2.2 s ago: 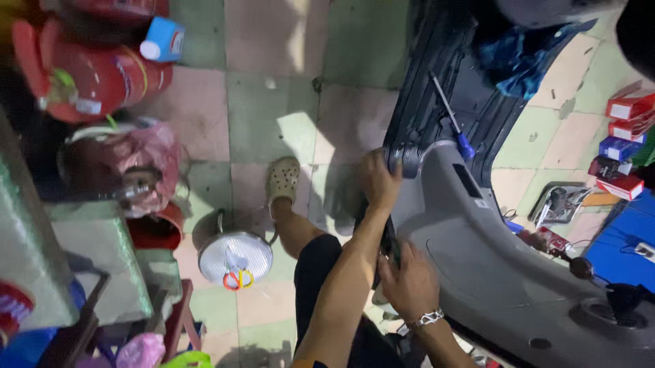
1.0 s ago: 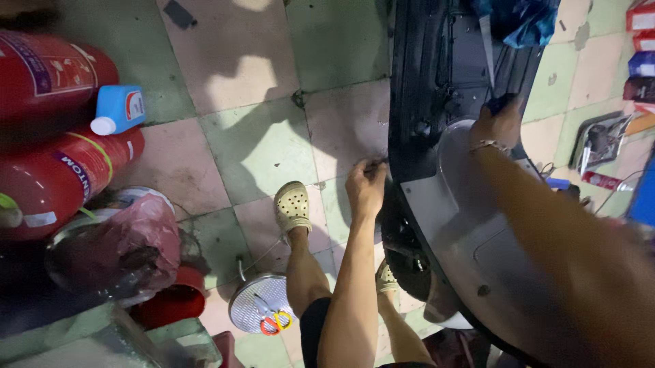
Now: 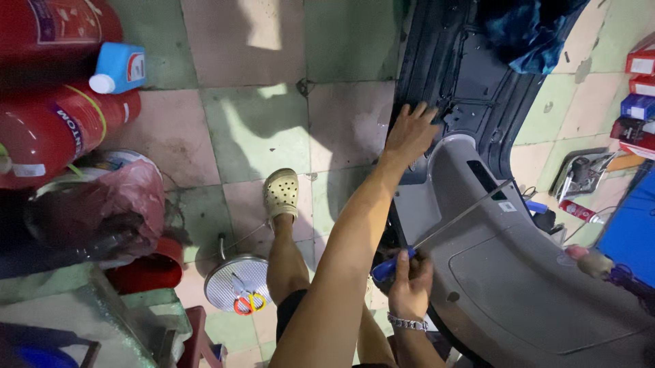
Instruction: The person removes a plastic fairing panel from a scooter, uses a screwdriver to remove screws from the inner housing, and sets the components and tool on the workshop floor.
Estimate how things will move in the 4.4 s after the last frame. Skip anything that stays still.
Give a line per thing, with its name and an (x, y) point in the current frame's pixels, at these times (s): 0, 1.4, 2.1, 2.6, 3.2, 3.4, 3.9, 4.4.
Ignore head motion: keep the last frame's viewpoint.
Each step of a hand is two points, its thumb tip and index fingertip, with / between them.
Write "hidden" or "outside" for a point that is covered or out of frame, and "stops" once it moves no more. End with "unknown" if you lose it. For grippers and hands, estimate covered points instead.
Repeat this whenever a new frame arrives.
blue-handled screwdriver: (435, 233) outside outside outside outside outside outside outside
left hand: (429, 131)/(434, 131) outside outside outside outside outside outside outside
right hand: (405, 254)/(408, 250) outside outside outside outside outside outside outside

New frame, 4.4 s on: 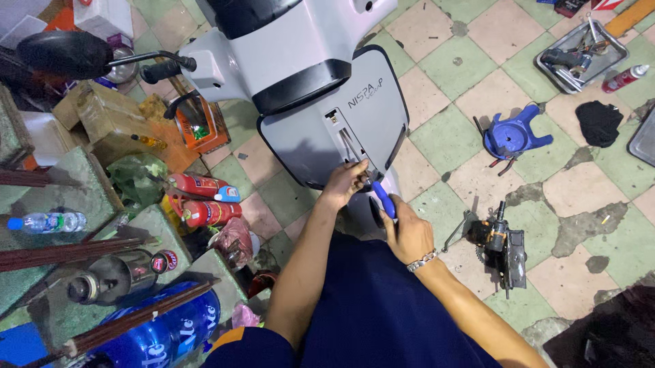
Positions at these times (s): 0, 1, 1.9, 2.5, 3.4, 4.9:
blue-handled screwdriver: (368, 177) (370, 177) (369, 173) (367, 173) (363, 173) (386, 165)
left hand: (366, 163)/(366, 168) (366, 164)/(367, 169) (365, 158)/(364, 163) (364, 157)/(360, 164) (360, 152)/(359, 162) (378, 147)/(379, 158)
right hand: (384, 212)/(392, 194) (387, 207)/(393, 200) (393, 194)/(394, 201) (377, 195)/(376, 198) (376, 201)/(374, 200) (409, 200)/(413, 199)

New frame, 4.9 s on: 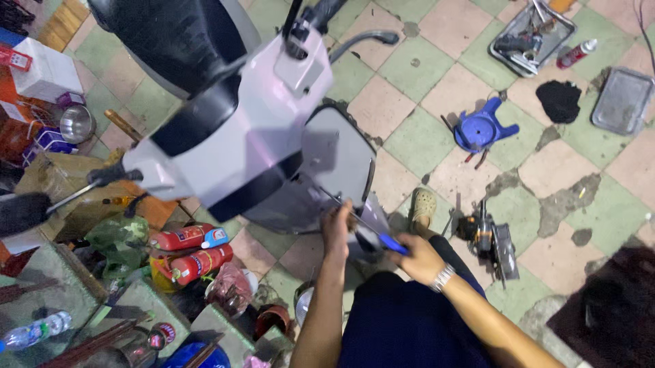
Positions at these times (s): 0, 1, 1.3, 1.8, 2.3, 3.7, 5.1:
blue-handled screwdriver: (360, 220) (411, 11) outside outside outside (321, 89) (327, 116)
small metal screw: hidden hidden hidden hidden hidden (332, 125) (345, 149)
left hand: (349, 202)/(352, 212) outside outside outside (329, 61)/(329, 61) (333, 130)/(330, 129) (370, 156)/(372, 172)
right hand: (389, 255)/(392, 250) (440, 7)/(439, 11) outside outside outside (316, 70)/(315, 75) (321, 96)/(319, 103)

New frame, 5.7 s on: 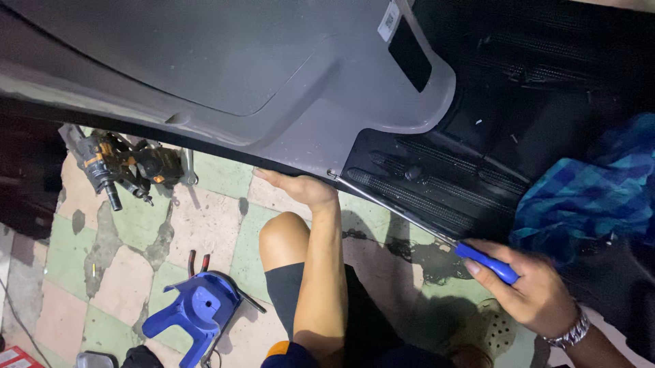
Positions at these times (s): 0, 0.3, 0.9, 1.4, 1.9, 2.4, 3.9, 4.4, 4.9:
blue-handled screwdriver: (430, 230) (430, 221) (432, 208) (428, 214) (428, 213) (433, 206) (424, 215) (422, 219) (429, 212)
left hand: (263, 174)/(261, 143) (263, 174)/(258, 147) (267, 174)/(254, 157) (261, 175)/(257, 145) stops
right hand: (469, 272)/(469, 243) (468, 254)/(477, 229) (478, 230)/(489, 223) (463, 247)/(479, 223) (475, 231)/(479, 230) (476, 231)/(486, 216) (468, 236)/(476, 249) (461, 256)/(474, 230) (473, 251)/(482, 225)

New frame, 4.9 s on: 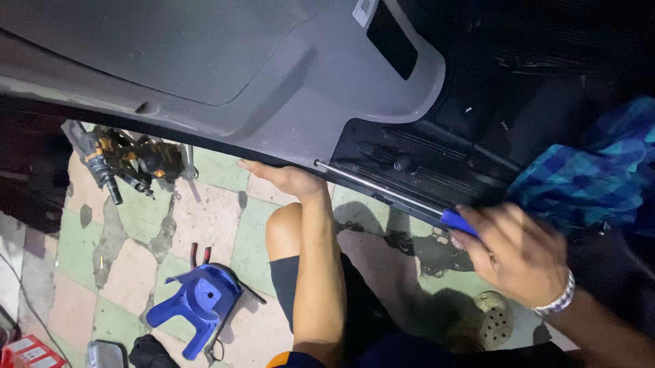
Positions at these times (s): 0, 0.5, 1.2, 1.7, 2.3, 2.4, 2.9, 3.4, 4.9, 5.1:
blue-handled screwdriver: (414, 202) (413, 207) (407, 208) (474, 227) (508, 229) (528, 231) (560, 234) (468, 244) (408, 247) (407, 249)
small metal screw: (504, 126) (504, 126) (504, 126) (504, 126) (504, 126) (495, 129) (450, 144) (403, 161) (298, 177) (289, 173)
left hand: (246, 167)/(245, 134) (249, 169)/(245, 140) (257, 168)/(252, 149) (323, 220)/(299, 182) (458, 284)/(457, 245) (465, 279)/(468, 242) (484, 135)/(496, 122) (377, 152)/(384, 143) (286, 174)/(294, 169) (277, 171)/(289, 168)
right hand: (459, 241)/(467, 214) (454, 241)/(454, 213) (441, 224)/(450, 244) (510, 268)/(501, 282) (537, 276)/(519, 274) (550, 282)/(530, 273) (566, 290)/(552, 275) (490, 291)/(492, 273) (458, 298)/(459, 266) (452, 299)/(457, 265)

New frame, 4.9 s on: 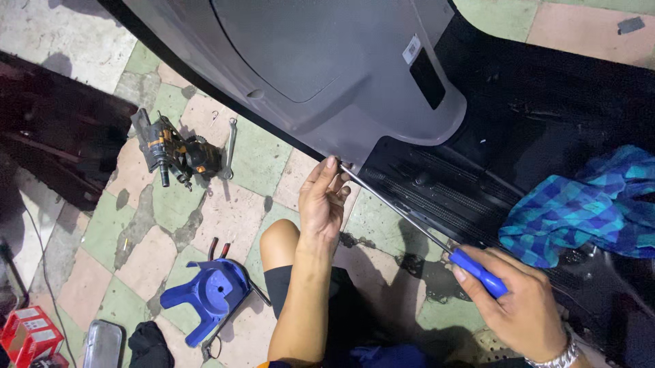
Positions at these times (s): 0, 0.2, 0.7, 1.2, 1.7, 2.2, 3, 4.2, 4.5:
blue-handled screwdriver: (422, 229) (421, 226) (375, 156) (368, 147) (377, 145) stops
small metal screw: (339, 165) (334, 159) (256, 97) (250, 96) (250, 95) (248, 97) (245, 99) (241, 98) (249, 98)
left hand: (329, 162)/(335, 160) (324, 157)/(333, 157) (319, 136)/(330, 120) (341, 134)/(351, 122) (348, 133)/(359, 121) (345, 132)/(356, 122) (346, 128)/(358, 128) (332, 117)/(349, 122) (332, 120)/(350, 124)
right hand: (459, 272)/(462, 249) (455, 268)/(460, 243) (421, 197)/(423, 168) (409, 166)/(399, 141) (488, 181)/(464, 153) (473, 185)/(476, 139) (457, 213)/(468, 176) (474, 168)/(434, 166) (461, 180)/(455, 171)

